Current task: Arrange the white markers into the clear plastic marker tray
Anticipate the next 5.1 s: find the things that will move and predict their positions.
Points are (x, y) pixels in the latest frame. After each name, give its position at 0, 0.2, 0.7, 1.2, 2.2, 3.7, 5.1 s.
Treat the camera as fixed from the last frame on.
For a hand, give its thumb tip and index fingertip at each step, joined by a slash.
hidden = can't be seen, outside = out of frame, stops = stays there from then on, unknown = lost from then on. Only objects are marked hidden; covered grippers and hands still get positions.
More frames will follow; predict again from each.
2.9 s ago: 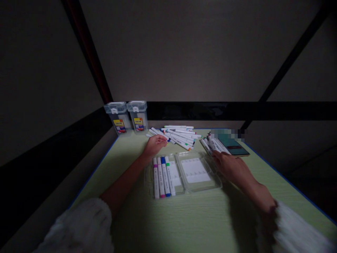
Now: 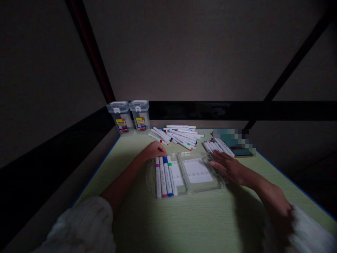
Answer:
white marker with red band: (155, 138) (155, 138) (155, 138) (157, 139) (158, 143) (156, 145) (177, 148)
bunch of white markers: (220, 150) (220, 150) (220, 150) (222, 158) stops
left hand: (164, 155)/(167, 157) (165, 154)/(167, 156) (166, 154)/(167, 154) (156, 142)/(157, 137) (157, 147)/(161, 141) (159, 141)/(163, 140) (178, 144)/(179, 140)
right hand: (211, 163)/(210, 154) (212, 161)/(211, 156) (211, 161)/(210, 155) (201, 166)/(198, 166) (192, 177)/(191, 180) unknown

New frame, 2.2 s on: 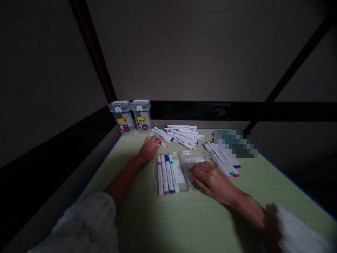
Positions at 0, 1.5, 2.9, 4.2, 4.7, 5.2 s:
white marker with red band: (158, 142) (157, 145) (177, 148) (185, 155) (184, 155) (183, 160)
left hand: (158, 147)/(162, 141) (160, 140)/(163, 140) (178, 144)/(180, 140) (183, 145)/(186, 142) (183, 141)/(181, 136) (186, 147)/(183, 141)

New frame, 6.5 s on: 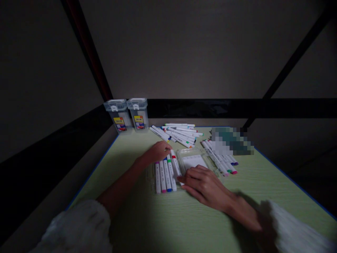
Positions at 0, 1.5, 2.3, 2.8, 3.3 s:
right hand: (184, 188)/(178, 183) (182, 189)/(175, 185) (182, 194)/(176, 173) (183, 194)/(175, 176) (182, 194)/(175, 177)

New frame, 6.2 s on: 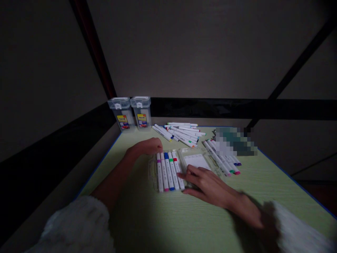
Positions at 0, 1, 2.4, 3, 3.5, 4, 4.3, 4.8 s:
white marker with yellow band: (161, 134) (161, 134) (161, 134) (161, 133) (161, 135) (160, 139) (160, 141) (162, 142)
left hand: (160, 151)/(156, 156) (160, 151)/(155, 154) (166, 145)/(170, 141) (169, 145)/(170, 139) (170, 146)/(173, 141) (172, 147)/(174, 142) (174, 149)/(176, 143) (157, 142)/(158, 136)

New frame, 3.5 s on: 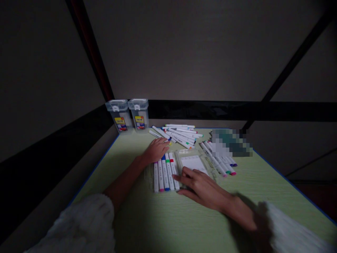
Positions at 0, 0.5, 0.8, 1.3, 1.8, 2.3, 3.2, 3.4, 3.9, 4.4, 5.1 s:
white marker with yellow band: (158, 137) (157, 141) (158, 143) (160, 144) (159, 143) (158, 142) (158, 138) (158, 138) (162, 140) (167, 146) (170, 152)
left hand: (168, 148)/(170, 143) (170, 149)/(172, 144) (172, 151)/(174, 145) (155, 144)/(156, 138) (151, 145)/(151, 143) (151, 144)/(150, 141) (150, 137)/(148, 136) (151, 137)/(149, 136) (154, 139)/(153, 137) (157, 143)/(157, 141) (161, 143)/(156, 142)
right hand: (180, 192)/(172, 178) (180, 193)/(173, 178) (180, 192)/(172, 178) (180, 192)/(173, 178) (180, 192)/(172, 178) (180, 192)/(172, 178) (180, 193)/(172, 178) (180, 192)/(172, 177) (180, 193)/(173, 177) (190, 171)/(181, 162) (191, 174)/(180, 166)

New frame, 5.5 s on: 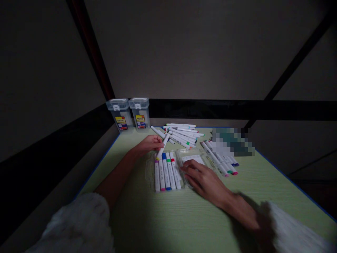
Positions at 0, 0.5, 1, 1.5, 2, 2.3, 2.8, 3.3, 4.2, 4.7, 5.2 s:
white marker with yellow band: (163, 146) (167, 148) (169, 144) (166, 145) (174, 147) (177, 152) (176, 154) (178, 162) (177, 163) (177, 164) (178, 166)
left hand: (166, 146)/(162, 145) (168, 150)/(164, 142) (165, 152)/(164, 139) (169, 150)/(166, 130) (183, 157)/(172, 129) (188, 162)/(172, 131) (177, 144)/(174, 137) (176, 149)/(173, 142) (177, 153)/(175, 145) (179, 154)/(174, 147) (176, 151)/(175, 146)
right hand: (188, 176)/(179, 171) (187, 177)/(179, 173) (186, 178)/(179, 175) (186, 178)/(178, 174) (184, 181)/(175, 169) (184, 181)/(176, 172) (184, 181)/(178, 176) (184, 185)/(178, 181) (183, 187)/(182, 188) (182, 188)/(180, 187) (182, 189)/(177, 178)

